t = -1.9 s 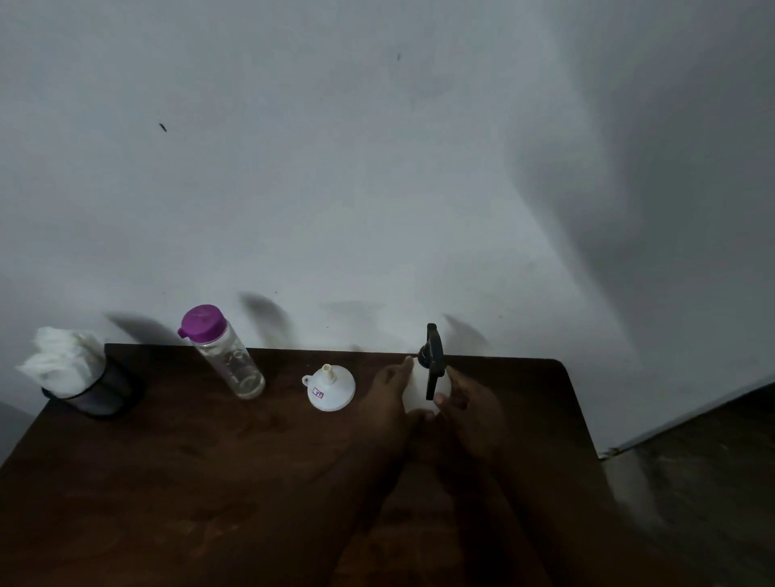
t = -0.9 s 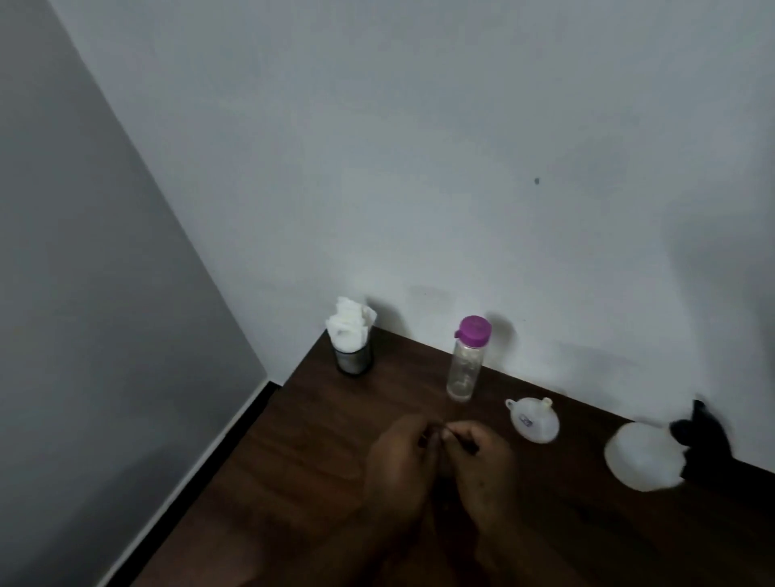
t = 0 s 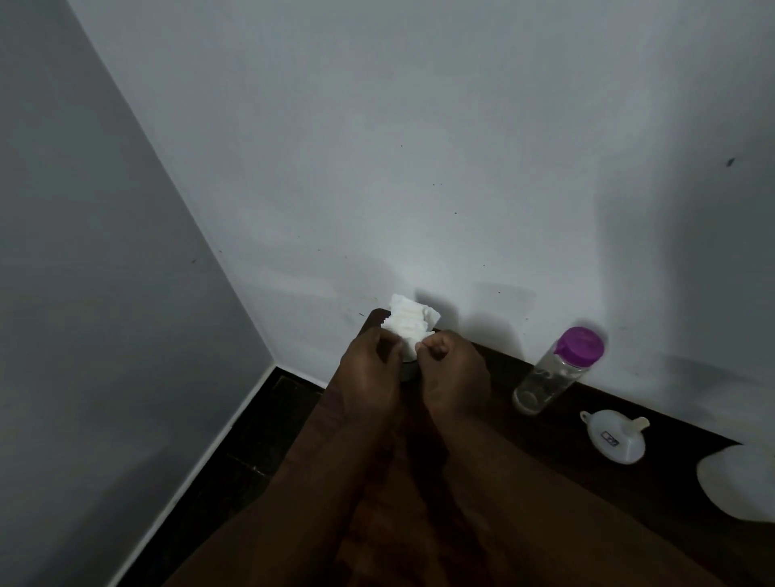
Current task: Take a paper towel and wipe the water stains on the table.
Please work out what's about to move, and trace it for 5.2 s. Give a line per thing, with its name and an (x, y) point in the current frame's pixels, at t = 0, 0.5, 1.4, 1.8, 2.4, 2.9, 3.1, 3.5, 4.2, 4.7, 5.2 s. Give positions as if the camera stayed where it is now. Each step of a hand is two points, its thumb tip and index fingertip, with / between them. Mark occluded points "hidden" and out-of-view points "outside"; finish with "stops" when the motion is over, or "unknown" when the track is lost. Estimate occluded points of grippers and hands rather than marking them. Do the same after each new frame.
folded white paper towel: (409, 336) (409, 340) (408, 345) (403, 339) (432, 341) (458, 485) (463, 495) (456, 482) (409, 448) (466, 451) (546, 486)
left hand: (398, 347)/(398, 339) (391, 347)/(389, 340) (392, 345)/(401, 342) (407, 348)/(412, 351) (409, 357)/(405, 357) (421, 478)/(415, 466) (430, 500)/(422, 467) (459, 556)/(448, 491) (408, 503)/(400, 464) (474, 506)/(457, 463) (554, 547)/(540, 488)
right hand: (422, 344)/(427, 350) (421, 360)/(424, 367) (408, 348)/(409, 344) (416, 344)/(414, 336) (470, 318)/(474, 316) (502, 483)/(503, 478) (520, 507)/(514, 493) (448, 582)/(460, 527) (410, 515)/(415, 481) (473, 513)/(476, 480) (542, 583)/(551, 533)

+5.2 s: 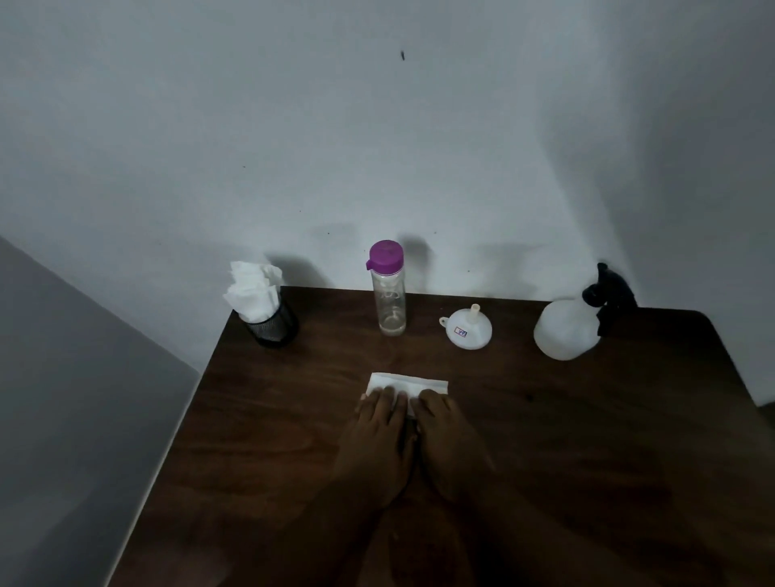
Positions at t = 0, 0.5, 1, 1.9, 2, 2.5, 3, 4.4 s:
folded white paper towel: (407, 387) (362, 379) (335, 397) (470, 390) (483, 391) (569, 396) (635, 420) (366, 396)
left hand: (414, 432)/(404, 391) (362, 415)/(356, 383) (344, 440)/(333, 404) (483, 432)/(466, 396) (498, 433)/(480, 397) (581, 434)/(563, 395) (647, 461)/(632, 418) (364, 438)/(361, 399)
right hand: (418, 465)/(418, 423) (371, 440)/(371, 408) (347, 454)/(346, 426) (484, 448)/(483, 403) (501, 460)/(501, 413) (581, 490)/(578, 442) (628, 473)/(643, 428) (372, 475)/(377, 443)

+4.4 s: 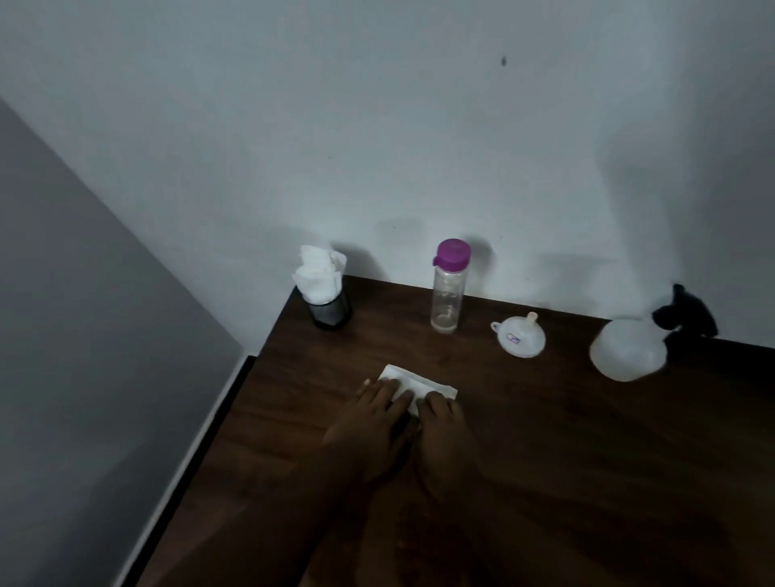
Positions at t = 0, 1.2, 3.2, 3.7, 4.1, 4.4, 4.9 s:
folded white paper towel: (415, 387) (380, 411) (636, 445) (675, 468) (669, 483) (627, 480) (524, 451)
left hand: (413, 426)/(410, 390) (396, 475)/(380, 450) unknown
right hand: (414, 464)/(421, 434) (402, 436)/(389, 413) (679, 478)/(651, 454) (699, 508)/(694, 488) (670, 536)/(679, 480) (623, 537)/(628, 481) (518, 555)/(528, 503)

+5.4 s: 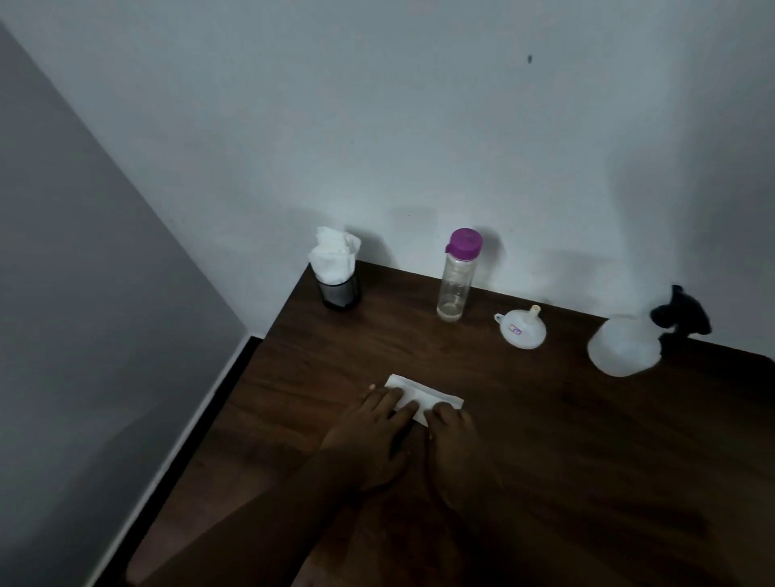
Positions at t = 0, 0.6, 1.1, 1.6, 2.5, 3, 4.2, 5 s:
folded white paper towel: (423, 398) (350, 398) (381, 436) (474, 452) (639, 476) (672, 516) (441, 452) (341, 451)
left hand: (416, 442)/(418, 394) (346, 451)/(342, 417) (404, 502)/(383, 460) (517, 541)/(484, 501) (688, 579)/(637, 514) outside/(674, 522) (423, 514)/(431, 453) (349, 530)/(335, 480)
right hand: (415, 485)/(427, 438) (365, 458)/(363, 420) (408, 453)/(400, 444) (508, 509)/(493, 488) (673, 521)/(660, 507) outside/(681, 584) (430, 523)/(434, 467) (353, 488)/(356, 474)

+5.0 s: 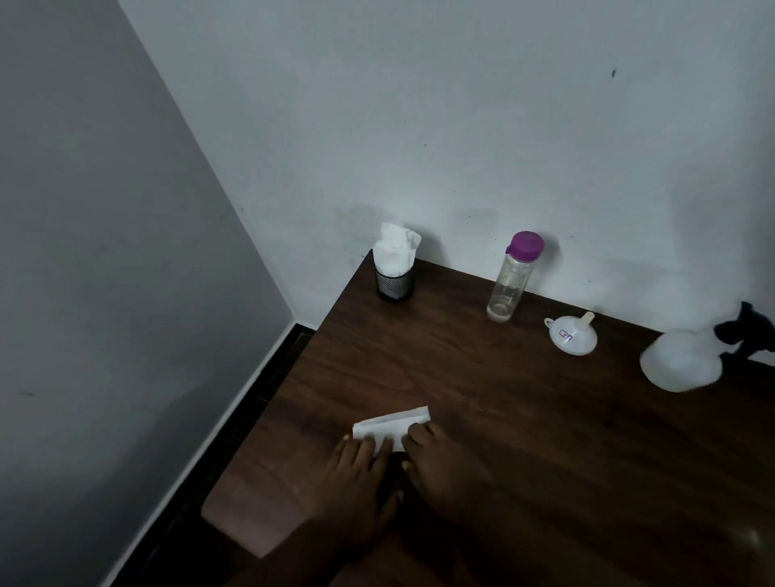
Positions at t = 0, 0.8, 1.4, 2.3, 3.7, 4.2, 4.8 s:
folded white paper towel: (392, 428) (480, 467) (628, 508) (717, 577) (404, 453) (394, 486) (518, 536)
left hand: (397, 501)/(384, 455) (516, 560)/(477, 504) outside/(622, 550) outside/(708, 578) (380, 521)/(384, 476) (406, 569)/(394, 525) outside
right hand: (404, 462)/(405, 452) (514, 499)/(503, 491) (672, 529)/(646, 526) outside (408, 512)/(406, 477) (422, 530)/(412, 492) (557, 584)/(539, 550)

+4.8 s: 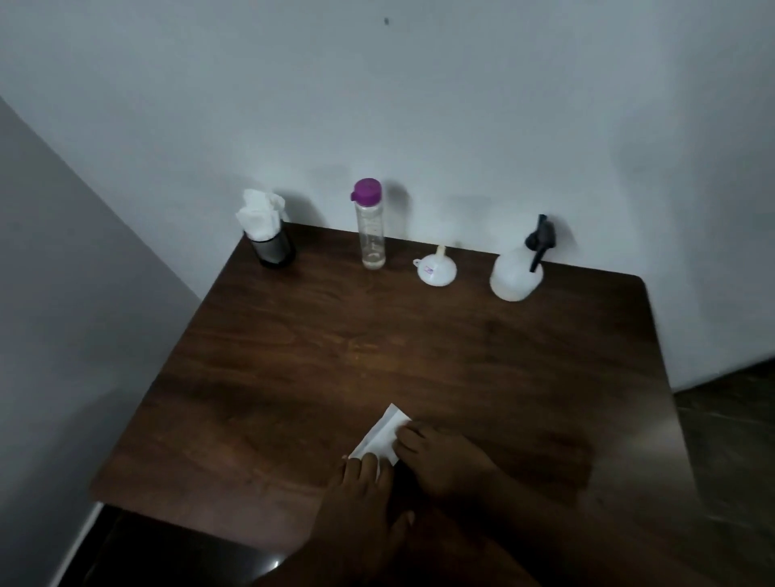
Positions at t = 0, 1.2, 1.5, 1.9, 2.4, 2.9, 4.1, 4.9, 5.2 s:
folded white paper towel: (381, 437) (532, 483) (467, 479) (357, 448) (294, 464) (383, 486) (535, 524) (670, 523) (770, 525)
left hand: (410, 520)/(388, 480) (516, 531)/(521, 484) (440, 521)/(444, 491) (327, 491)/(333, 467) (270, 551)/(287, 498) (380, 567)/(380, 514) (517, 544)/(513, 548) (645, 533)/(662, 533) (744, 529)/(764, 533)
right hand: (406, 462)/(401, 445) (536, 548)/(535, 542) (469, 542)/(471, 533) (357, 505)/(362, 490) (309, 501)/(312, 496) (404, 529)/(401, 512) (579, 540)/(559, 529) (678, 547)/(675, 530) (770, 546)/(767, 528)

